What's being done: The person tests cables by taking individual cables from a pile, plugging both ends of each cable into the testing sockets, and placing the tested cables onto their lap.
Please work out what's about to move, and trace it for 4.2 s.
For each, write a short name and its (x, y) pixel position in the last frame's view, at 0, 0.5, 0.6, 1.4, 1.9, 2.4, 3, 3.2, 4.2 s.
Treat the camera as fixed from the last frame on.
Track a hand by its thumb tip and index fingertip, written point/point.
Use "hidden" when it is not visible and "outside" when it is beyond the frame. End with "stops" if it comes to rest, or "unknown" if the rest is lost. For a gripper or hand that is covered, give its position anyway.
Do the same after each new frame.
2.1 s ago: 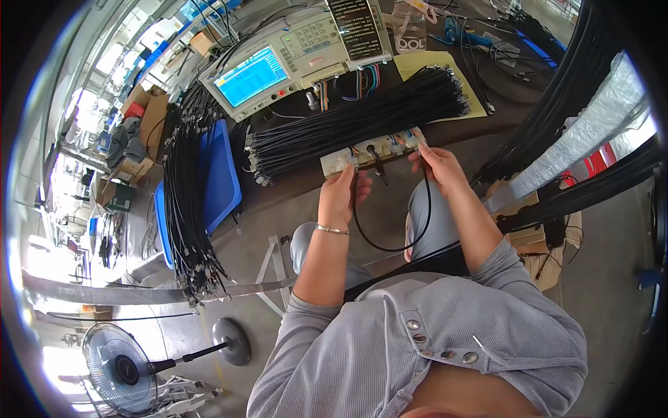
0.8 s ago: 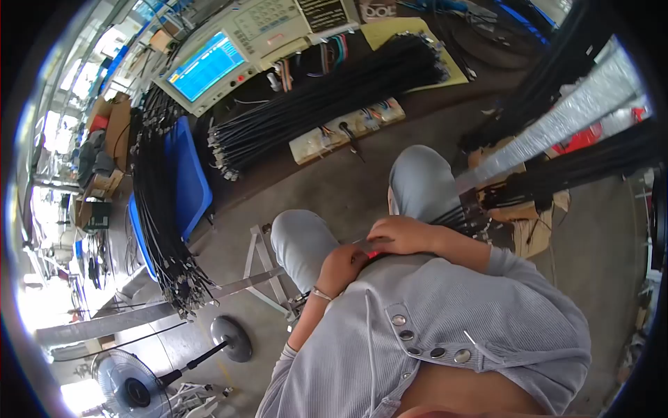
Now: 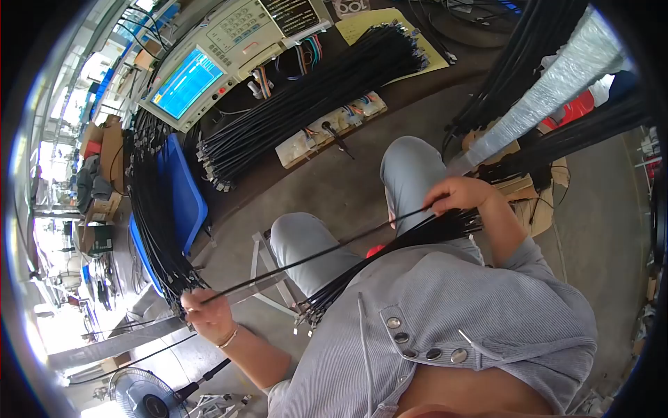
black cable with connectors: (326, 251) (376, 224) (376, 222) (370, 232) (366, 236) (367, 235) (374, 234) (383, 236) hidden
left hand: (218, 301)/(217, 299) (319, 160)/(332, 167) (320, 152)/(334, 159) (308, 165)/(332, 168) (296, 173)/(322, 175) (300, 173)/(322, 175) (309, 146)/(324, 154) (317, 149)/(328, 157) (364, 255)/(362, 255)
right hand: (434, 211)/(426, 208) (398, 129)/(393, 129) (384, 136)/(380, 135) (378, 119)/(372, 129) (388, 121)/(378, 141) (391, 120)/(380, 141) (378, 112)/(373, 129) (376, 116)/(373, 132) (384, 202)/(384, 202)

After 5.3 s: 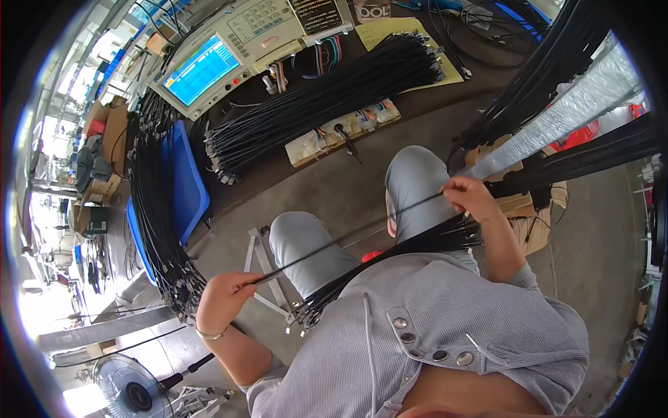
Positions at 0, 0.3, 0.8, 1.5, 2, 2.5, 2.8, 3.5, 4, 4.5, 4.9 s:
black cable with connectors: (344, 237) (330, 225) (366, 235) (376, 229) (373, 240) (365, 243) (366, 244) (369, 244) stops
left hand: (252, 290)/(259, 279) (202, 284)/(204, 274) (319, 165)/(329, 169) (328, 152)/(337, 157) (317, 160)/(339, 170) (311, 183)/(328, 186) (312, 187)/(328, 188) stops
right hand: (444, 198)/(440, 197) (446, 172)/(444, 173) (393, 147)/(389, 150) (392, 129)/(386, 138) (392, 122)/(387, 133) (508, 160)/(593, 124) (603, 114)/(606, 110) (579, 56)/(563, 45) (539, 48)/(510, 20) (572, 112)/(498, 18) (608, 230)/(525, 44)

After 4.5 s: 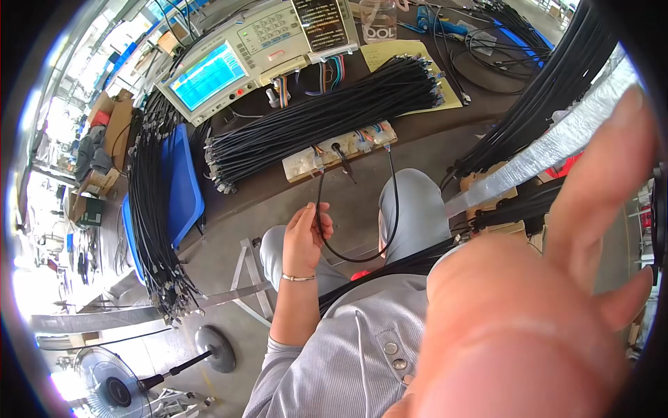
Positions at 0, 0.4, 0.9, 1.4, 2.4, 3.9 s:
right hand: (554, 142)/(491, 48) (586, 257)/(511, 76) unknown

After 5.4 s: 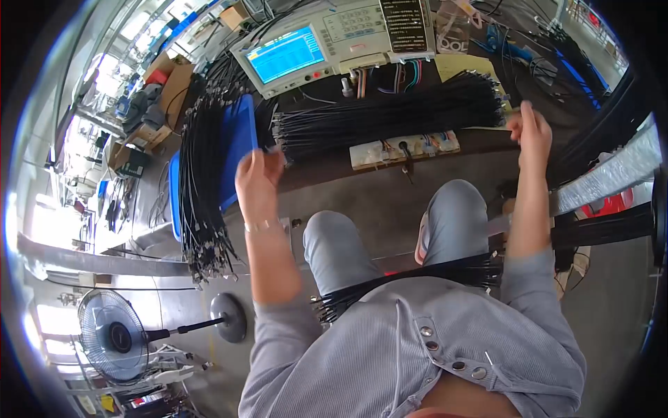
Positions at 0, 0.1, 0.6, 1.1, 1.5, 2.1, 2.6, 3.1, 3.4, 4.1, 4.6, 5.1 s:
black cable with connectors: (391, 137) (386, 111) hidden hidden hidden hidden hidden hidden hidden hidden hidden hidden
black cable with connectors: hidden hidden hidden (400, 255) (381, 242) (411, 252) (412, 256) (410, 261) (406, 261) (413, 259) (415, 261) (388, 106)
left hand: (262, 149)/(273, 153) (262, 122)/(266, 128) (356, 236)/(359, 236) (357, 268)/(358, 262) (226, 245)/(227, 237) (392, 166)/(400, 178) (383, 161)/(397, 173) (373, 178)/(390, 187) (369, 177)/(385, 186) (370, 175)/(382, 182) (384, 160)/(394, 170) (266, 121)/(268, 125)
right hand: (523, 103)/(511, 116) (516, 82)/(508, 96) (486, 169)/(479, 176) (421, 265)/(419, 257) (467, 243)/(464, 239) (454, 172)/(448, 174) (450, 156)/(442, 162) (450, 151)/(445, 157) (457, 158)/(443, 172) (462, 163)/(445, 176) (454, 149)/(445, 162) (515, 82)/(510, 95)

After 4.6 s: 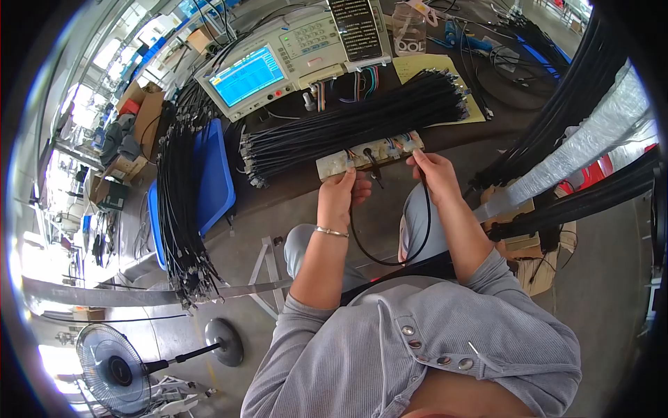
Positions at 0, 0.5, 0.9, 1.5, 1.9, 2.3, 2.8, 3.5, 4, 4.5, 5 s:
black cable with connectors: (392, 263) (346, 115) hidden hidden hidden hidden hidden hidden hidden hidden hidden
black cable with connectors: hidden hidden hidden (379, 277) (366, 255) (360, 203) (405, 262) (398, 248) (385, 254) (378, 258) (380, 253)
left hand: (350, 168)/(361, 177) (233, 144)/(235, 147) (319, 229)/(316, 226) (373, 284)/(369, 280) (287, 287)/(292, 279) (246, 225)/(252, 220) (352, 173)/(364, 180) (349, 173)/(361, 179) (346, 190)/(359, 193) stops
right hand: (418, 149)/(411, 162) (472, 73)/(468, 87) (460, 147)/(456, 156) (390, 280)/(391, 274) (434, 243)/(429, 238) (448, 199)/(447, 199) (416, 172)/(412, 173) (416, 156)/(413, 165) (418, 161)/(411, 166) (414, 153)/(411, 160) (426, 158)/(412, 173)

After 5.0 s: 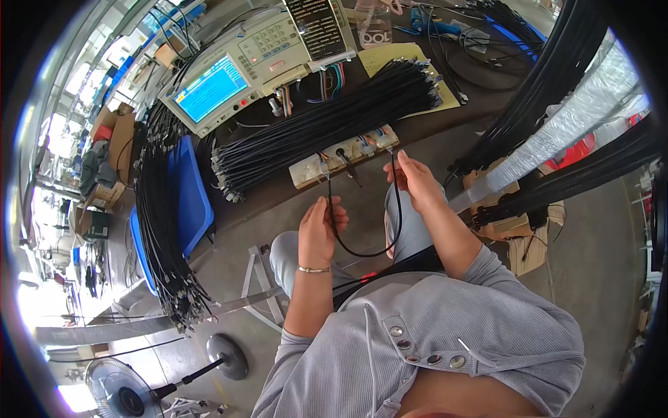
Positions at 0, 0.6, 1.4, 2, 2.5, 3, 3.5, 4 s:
black cable with connectors: (365, 255) (368, 253) (380, 270) hidden hidden hidden hidden hidden
black cable with connectors: hidden hidden hidden hidden (359, 270) (356, 260) (345, 266) (356, 258)
left hand: (321, 200)/(336, 201) (315, 194)/(331, 195) (304, 199)/(312, 200) (230, 211)/(231, 209) (324, 283)/(322, 279) (229, 282)/(233, 275) (256, 221)/(264, 219) (257, 211)/(264, 215)
right hand: (401, 152)/(389, 168) (396, 151)/(385, 164) (408, 149)/(401, 164) (437, 97)/(432, 109) (381, 270)/(377, 265) (409, 270)/(400, 267) (419, 194)/(411, 192) (375, 223)/(369, 241)

